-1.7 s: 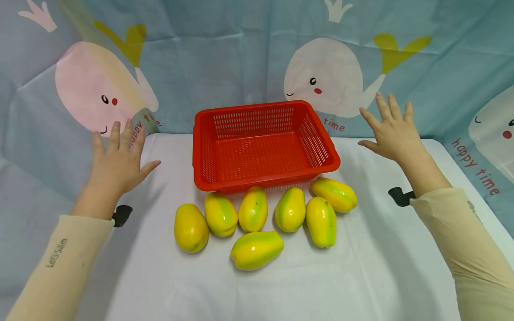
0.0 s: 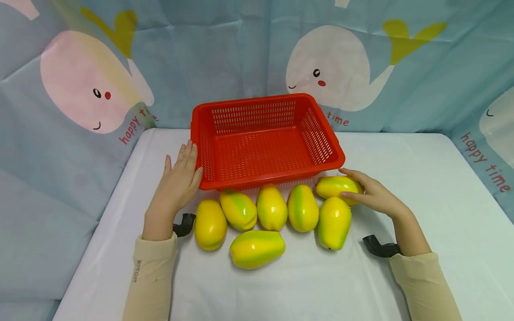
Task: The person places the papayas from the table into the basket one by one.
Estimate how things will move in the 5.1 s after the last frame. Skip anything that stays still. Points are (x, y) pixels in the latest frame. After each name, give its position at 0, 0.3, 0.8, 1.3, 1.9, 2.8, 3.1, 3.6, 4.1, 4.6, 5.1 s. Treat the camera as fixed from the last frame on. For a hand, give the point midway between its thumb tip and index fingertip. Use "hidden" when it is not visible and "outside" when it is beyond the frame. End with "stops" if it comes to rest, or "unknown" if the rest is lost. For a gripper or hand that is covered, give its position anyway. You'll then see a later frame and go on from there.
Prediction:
yellow-green papaya: (339, 189) (339, 189) (345, 182) (356, 176) (370, 170) (370, 161) (355, 153) (324, 146) (302, 147) (294, 151) (285, 156)
right hand: (337, 183) (337, 184) (343, 177) (355, 171) (370, 164) (371, 156) (357, 149) (322, 142) (299, 144) (291, 149) (281, 154)

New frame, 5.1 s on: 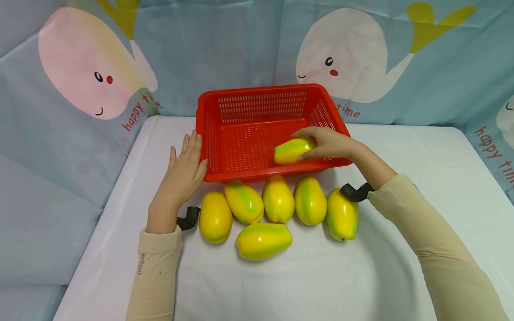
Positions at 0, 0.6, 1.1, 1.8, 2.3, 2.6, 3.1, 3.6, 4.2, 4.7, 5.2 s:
right hand: (291, 149) (295, 151) (297, 148) (336, 154) (356, 176) (354, 186) (343, 200) (339, 204) (338, 206) stops

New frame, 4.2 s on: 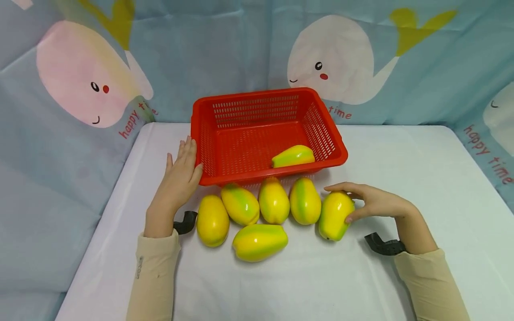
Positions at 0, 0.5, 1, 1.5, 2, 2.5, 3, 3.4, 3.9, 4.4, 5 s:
yellow-green papaya: (336, 216) (335, 218) (337, 217) (337, 219) (338, 218) (340, 215) (347, 205) (350, 191) (340, 172) (324, 156) (301, 139)
right hand: (331, 206) (331, 207) (333, 209) (334, 211) (334, 211) (338, 209) (347, 198) (352, 185) (344, 167) (328, 150) (304, 135)

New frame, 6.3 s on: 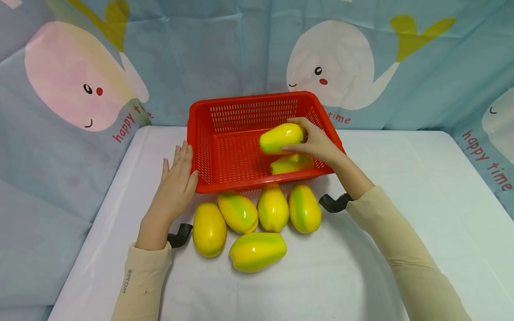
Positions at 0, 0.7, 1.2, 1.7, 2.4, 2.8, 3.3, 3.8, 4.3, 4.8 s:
right hand: (281, 133) (275, 137) (281, 139) (284, 134) (314, 157) (326, 176) (314, 196) (311, 197) (309, 201) (309, 201)

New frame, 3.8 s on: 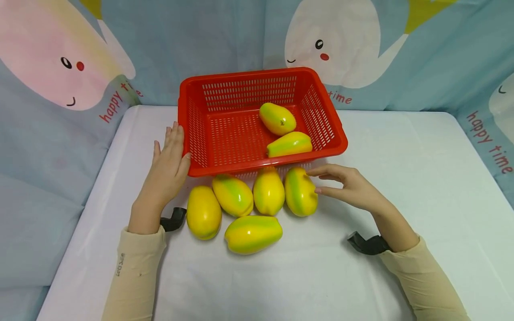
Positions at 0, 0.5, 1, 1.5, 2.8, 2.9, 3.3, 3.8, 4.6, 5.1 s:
yellow-green papaya: (301, 192) (301, 191) (306, 189) (308, 187) (309, 185) (310, 185) (310, 186) (311, 186) (313, 188) (307, 182)

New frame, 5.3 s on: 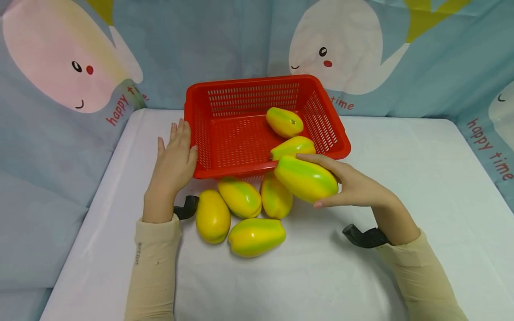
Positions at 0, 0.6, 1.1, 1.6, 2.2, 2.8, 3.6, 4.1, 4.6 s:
yellow-green papaya: (306, 179) (289, 159) (276, 148) (267, 140) (265, 135) (262, 139) (261, 145) (227, 151) (227, 151)
right hand: (302, 182) (286, 161) (271, 147) (262, 137) (259, 134) (255, 136) (253, 142) (255, 144) (264, 147)

